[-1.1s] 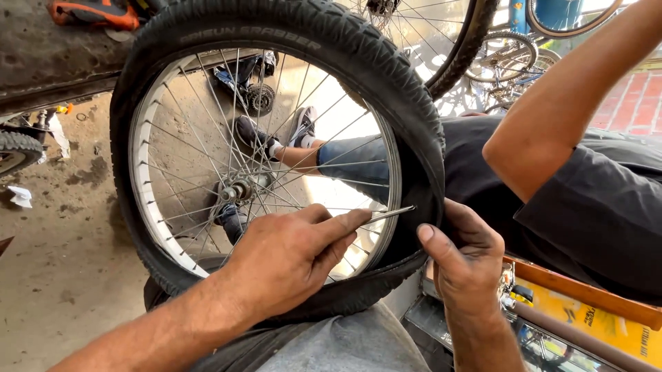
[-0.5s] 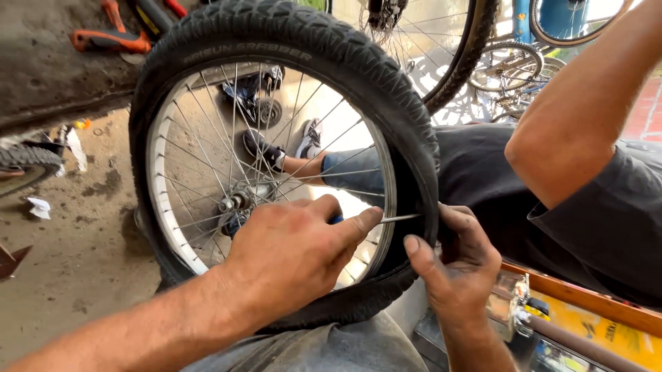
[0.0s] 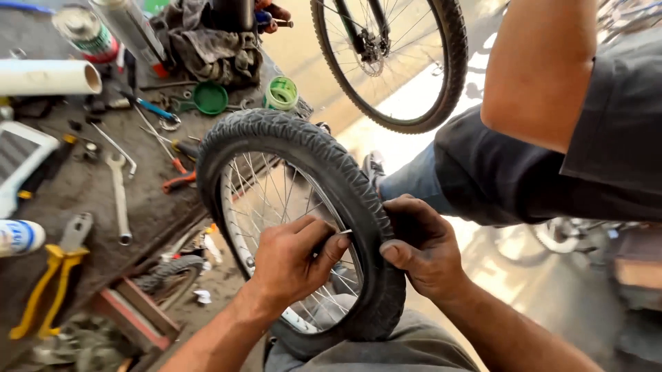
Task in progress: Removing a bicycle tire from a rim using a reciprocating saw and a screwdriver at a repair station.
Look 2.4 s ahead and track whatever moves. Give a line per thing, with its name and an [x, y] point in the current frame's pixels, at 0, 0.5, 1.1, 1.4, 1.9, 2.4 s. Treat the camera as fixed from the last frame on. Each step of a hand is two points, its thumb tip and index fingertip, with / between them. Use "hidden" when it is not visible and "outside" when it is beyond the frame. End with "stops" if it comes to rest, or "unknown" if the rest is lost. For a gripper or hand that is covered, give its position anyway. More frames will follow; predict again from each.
bicycle wheel with black tire: [300, 227] [318, 237] [331, 240] [338, 236] [343, 231] [343, 230]
left hand: [343, 238]/[327, 246] [344, 234]/[318, 253] [348, 236]/[312, 256] [358, 231]/[320, 250] [370, 220]/[336, 237] [371, 219]/[335, 234]
right hand: [382, 250]/[386, 207] [355, 248]/[367, 215] [356, 250]/[361, 222] [369, 241]/[380, 221] [387, 228]/[401, 216] [395, 222]/[412, 213]

